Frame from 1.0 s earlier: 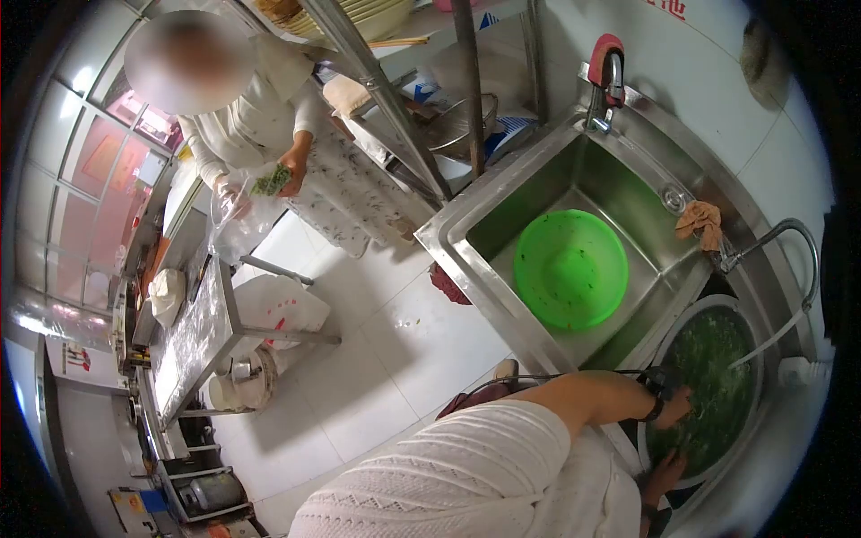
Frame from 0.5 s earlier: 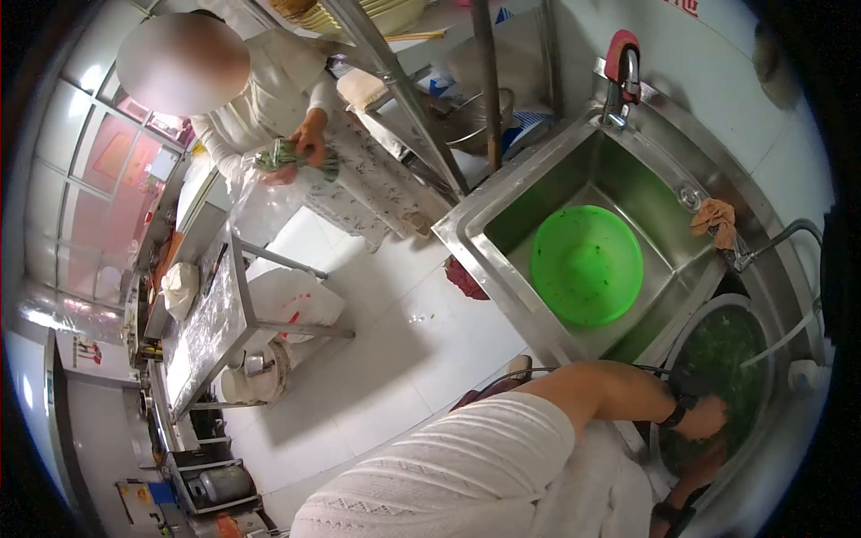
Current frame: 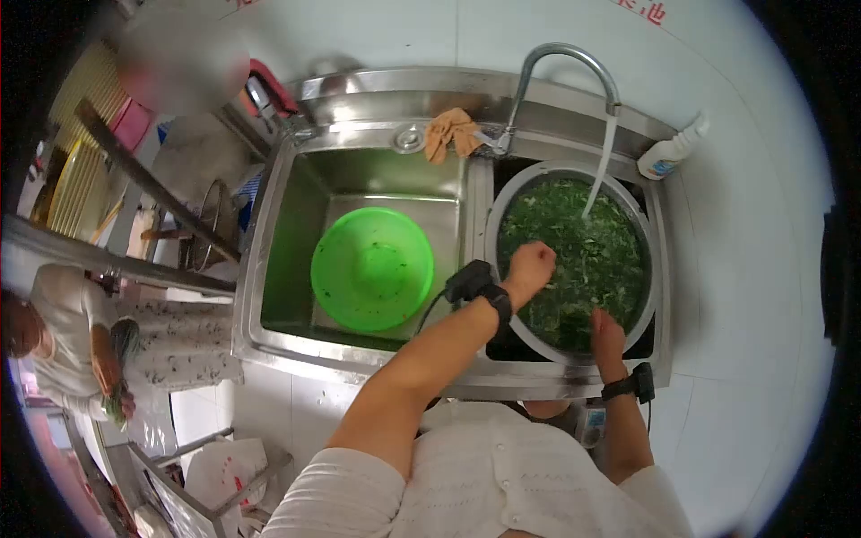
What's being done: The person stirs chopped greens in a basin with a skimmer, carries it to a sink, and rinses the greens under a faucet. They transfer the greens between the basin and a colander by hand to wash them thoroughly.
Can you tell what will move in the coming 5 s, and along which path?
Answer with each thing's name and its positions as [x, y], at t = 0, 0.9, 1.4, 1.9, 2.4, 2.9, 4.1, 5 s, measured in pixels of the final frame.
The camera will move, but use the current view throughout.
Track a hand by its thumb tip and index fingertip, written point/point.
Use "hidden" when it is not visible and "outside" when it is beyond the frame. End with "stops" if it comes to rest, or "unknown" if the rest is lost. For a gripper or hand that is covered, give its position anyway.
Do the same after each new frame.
bunch of chopped greens: [570, 266] [570, 266] [578, 264] [585, 245] [582, 252] [579, 257] [424, 208] [386, 260]
chrome faucet handle: [492, 141] [512, 132] stops
left hand: [548, 253]/[550, 257] [524, 142]/[523, 122] [568, 275]/[544, 225] [583, 231]/[573, 228] [581, 231]/[543, 203] [589, 227]/[582, 237] [392, 195]/[403, 193] [362, 276]/[364, 270]
right hand: [590, 316]/[593, 317] [601, 322]/[603, 329] [613, 294]/[639, 268] [613, 256]/[620, 218] [620, 244]/[635, 223] [615, 227]/[607, 229] [393, 209]/[402, 192] [394, 288]/[401, 275]

